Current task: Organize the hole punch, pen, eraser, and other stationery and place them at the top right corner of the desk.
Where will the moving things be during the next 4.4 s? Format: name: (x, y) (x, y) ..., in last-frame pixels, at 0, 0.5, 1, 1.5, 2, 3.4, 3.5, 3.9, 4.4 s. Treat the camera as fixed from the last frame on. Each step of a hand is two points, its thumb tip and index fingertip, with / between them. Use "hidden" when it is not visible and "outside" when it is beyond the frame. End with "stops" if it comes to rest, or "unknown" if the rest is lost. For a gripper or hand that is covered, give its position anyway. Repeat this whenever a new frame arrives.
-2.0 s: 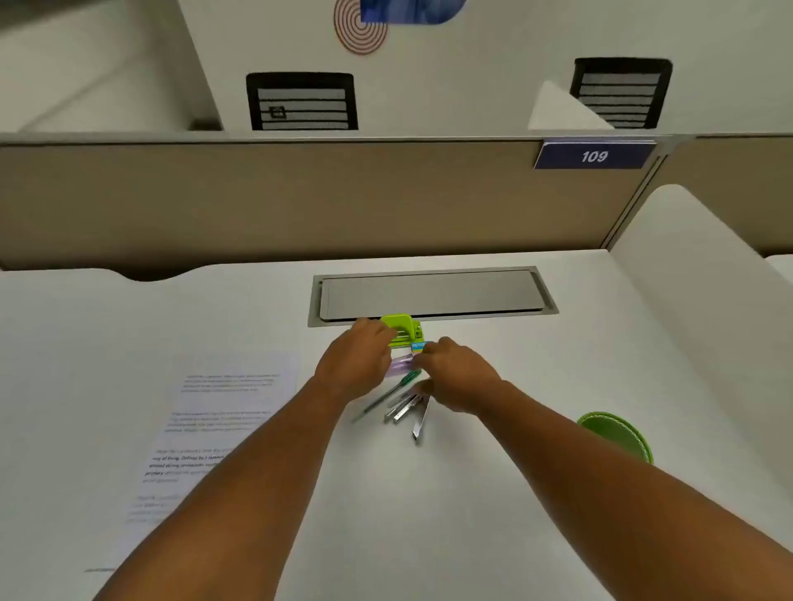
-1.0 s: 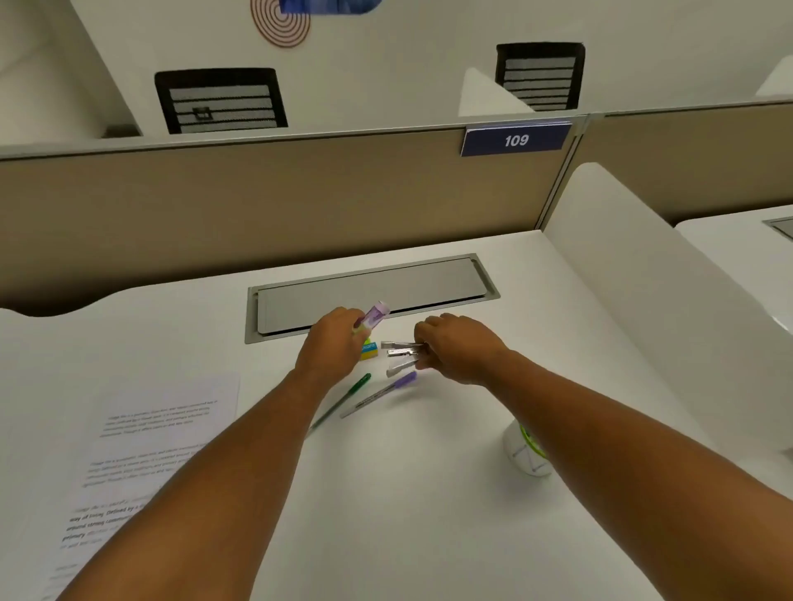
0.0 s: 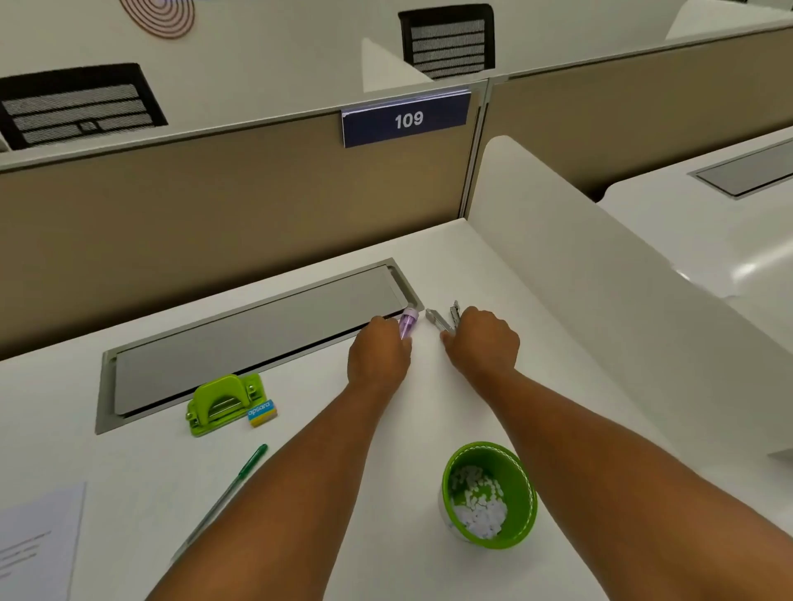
silver metal stapler: (445, 320) (429, 315) (448, 325) stops
green pen: (226, 497) (226, 497) (226, 497) (239, 479) (184, 469) (378, 348) (381, 349) (398, 355) (391, 365)
purple pen: (303, 448) (303, 448) (303, 448) (281, 475) (251, 417) (445, 359) stops
multicolored eraser: (261, 413) (261, 413) (261, 413) (261, 413) (256, 417) (429, 328) (431, 327) hidden hidden
left hand: (406, 332)/(394, 333) (378, 335)/(363, 325) (224, 416)/(231, 399) (234, 487)/(223, 482) (179, 487)/(179, 484) (378, 347)/(373, 350) (382, 345)/(375, 348) (392, 345)/(396, 352) (337, 336)/(343, 325)
right hand: (448, 330)/(468, 329) (422, 315)/(444, 313) (312, 433)/(308, 413) (282, 467)/(275, 457) (260, 419)/(259, 407) (441, 330)/(442, 326) (444, 330)/(444, 327) (440, 330)/(446, 324) (385, 312)/(395, 308)

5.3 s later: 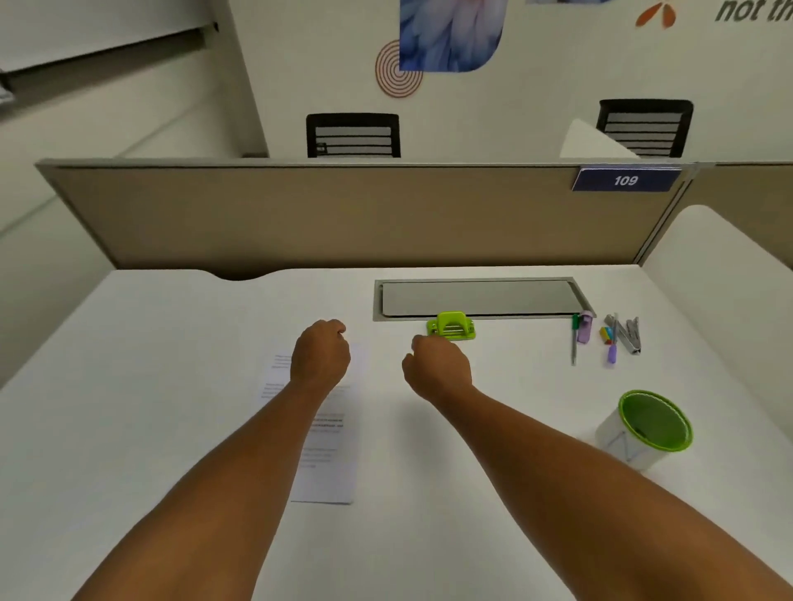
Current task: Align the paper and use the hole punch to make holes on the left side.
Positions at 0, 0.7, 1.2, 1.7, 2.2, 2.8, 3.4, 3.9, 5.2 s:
printed white paper sheets: (320, 419) (320, 419) (314, 420) (317, 414) (350, 383) (424, 398) (469, 402) (464, 383) (463, 391)
left hand: (338, 335)/(337, 324) (249, 403)/(229, 396) (255, 409)/(233, 401) (255, 410)/(235, 401) (288, 377)/(292, 390) (383, 362)/(384, 363) (438, 350)/(425, 357) (420, 343)/(414, 347) (424, 339)/(419, 342)
right hand: (416, 353)/(419, 358) (366, 406)/(363, 405) (354, 404)/(352, 406) (347, 400)/(343, 406) (388, 383)/(383, 388) (474, 403)/(464, 408) (510, 424)/(508, 415) (495, 408)/(494, 402) (488, 415)/(491, 411)

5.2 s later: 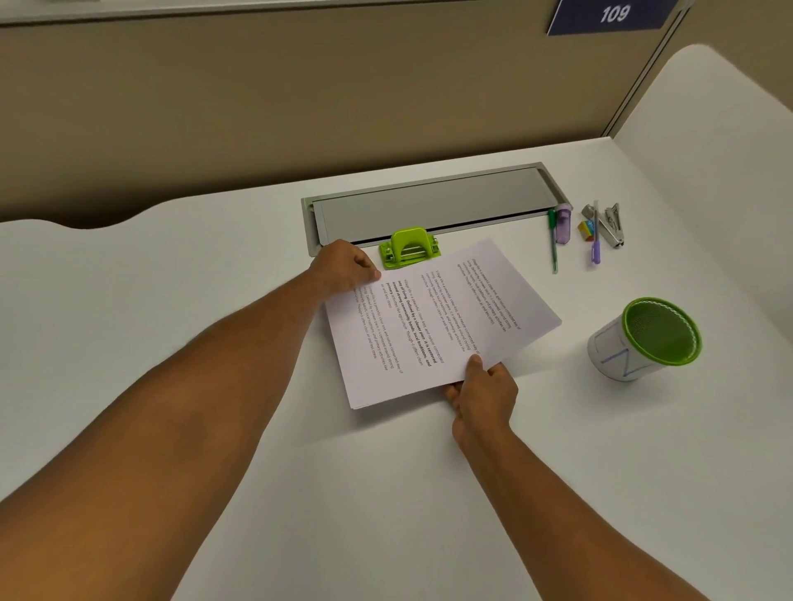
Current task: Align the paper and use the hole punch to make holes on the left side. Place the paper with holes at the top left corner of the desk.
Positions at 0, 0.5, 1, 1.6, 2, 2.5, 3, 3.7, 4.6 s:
printed white paper sheets: (434, 321) (430, 319) (424, 312) (429, 307) (433, 307) (435, 305) (433, 307) (439, 321) (490, 314)
left hand: (381, 273)/(375, 276) (378, 268)/(373, 271) (370, 243)/(367, 245) (429, 196)/(413, 186) (432, 197)/(407, 176) (434, 199)/(409, 172) (436, 193)/(410, 170) (441, 188)/(420, 172) (414, 232)/(411, 218)
right hand: (473, 356)/(475, 349) (468, 356)/(468, 350) (456, 344)/(458, 336) (458, 338)/(460, 331) (459, 338)/(461, 327) (459, 337)/(462, 324) (459, 337)/(460, 324) (472, 355)/(470, 346) (561, 334)/(551, 318)

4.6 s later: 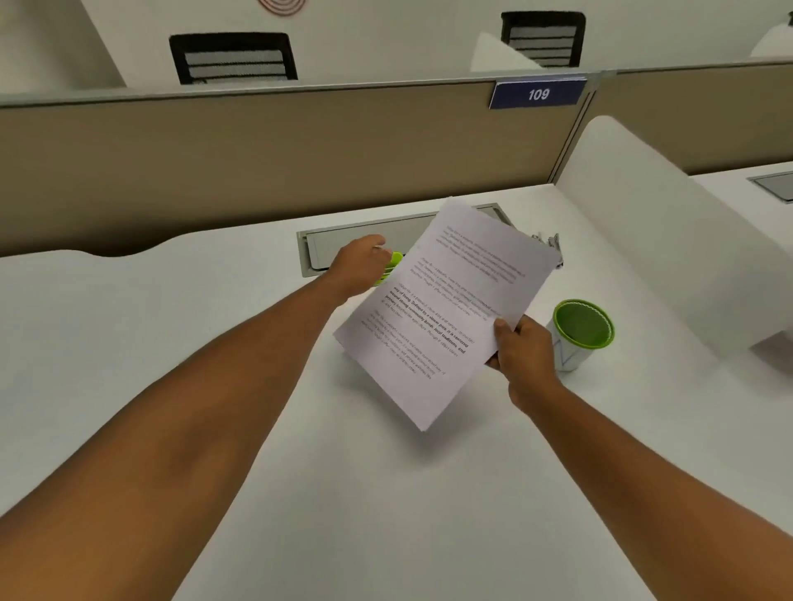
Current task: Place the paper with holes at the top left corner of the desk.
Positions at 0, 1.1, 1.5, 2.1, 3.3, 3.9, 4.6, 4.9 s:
printed white paper sheets: (446, 310) (442, 284) (455, 292) (452, 297) (425, 312) (410, 321) (349, 276) (296, 283)
left hand: (385, 248)/(384, 240) (365, 290)/(363, 285) (373, 298)/(371, 295) (372, 304)/(368, 302) (355, 330)/(357, 317) (344, 352)/(344, 341) (279, 316)/(285, 318) (233, 315)/(239, 315)
right hand: (499, 322)/(493, 311) (495, 280)/(483, 269) (507, 281)/(497, 279) (505, 281)/(493, 280) (471, 319)/(463, 305) (460, 345)/(454, 329) (416, 292)/(409, 293) (360, 288)/(356, 293)

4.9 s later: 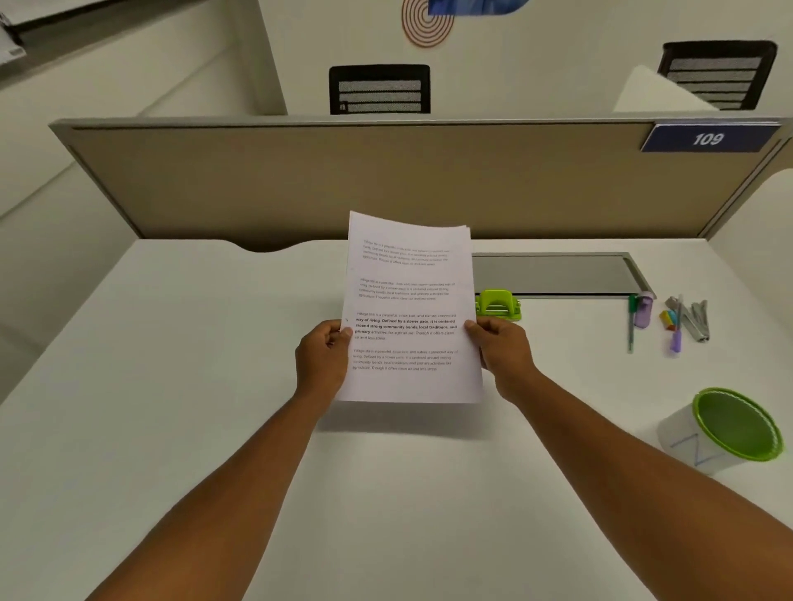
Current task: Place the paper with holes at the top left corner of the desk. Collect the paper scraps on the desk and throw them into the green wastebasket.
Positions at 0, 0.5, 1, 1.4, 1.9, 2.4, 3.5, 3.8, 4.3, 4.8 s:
printed white paper sheets: (408, 310) (368, 293) (362, 292) (354, 292) stops
left hand: (344, 327)/(348, 327) (316, 298)/(317, 295) (310, 299)/(314, 308) (306, 298)/(308, 305) (305, 298)/(305, 302) (306, 298)/(295, 305) (476, 401)/(466, 361) (489, 450)/(471, 412) (496, 453)/(469, 410) (500, 426)/(473, 388)
right hand: (465, 325)/(461, 328) (413, 295)/(412, 303) (409, 289)/(410, 298) (400, 289)/(404, 296) (398, 289)/(404, 295) (402, 294)/(403, 301) (571, 367)/(560, 365) (559, 434)/(544, 413) (530, 448)/(518, 411) (555, 466)/(579, 426)

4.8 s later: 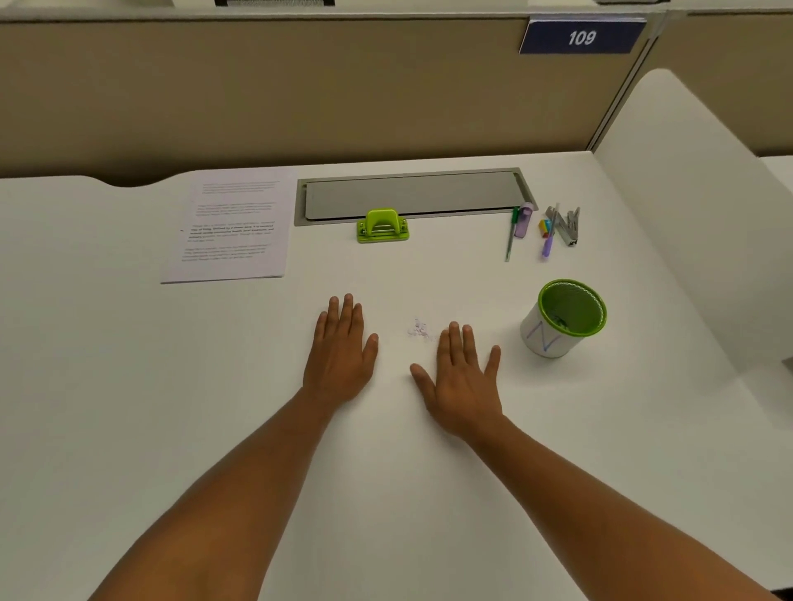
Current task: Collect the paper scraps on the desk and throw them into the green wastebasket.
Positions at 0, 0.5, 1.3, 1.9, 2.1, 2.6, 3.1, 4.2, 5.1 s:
tiny white paper scraps: (419, 328) hidden hidden (421, 310) (423, 324) (417, 329) (440, 305) (567, 293) hidden
right hand: (419, 364)/(448, 328) (385, 365)/(392, 329) (404, 322)/(415, 311) (420, 320)/(425, 302) (422, 330)/(426, 317) (422, 326)/(427, 332) (437, 301)/(438, 303) (576, 289)/(567, 286) (407, 321)/(418, 314)

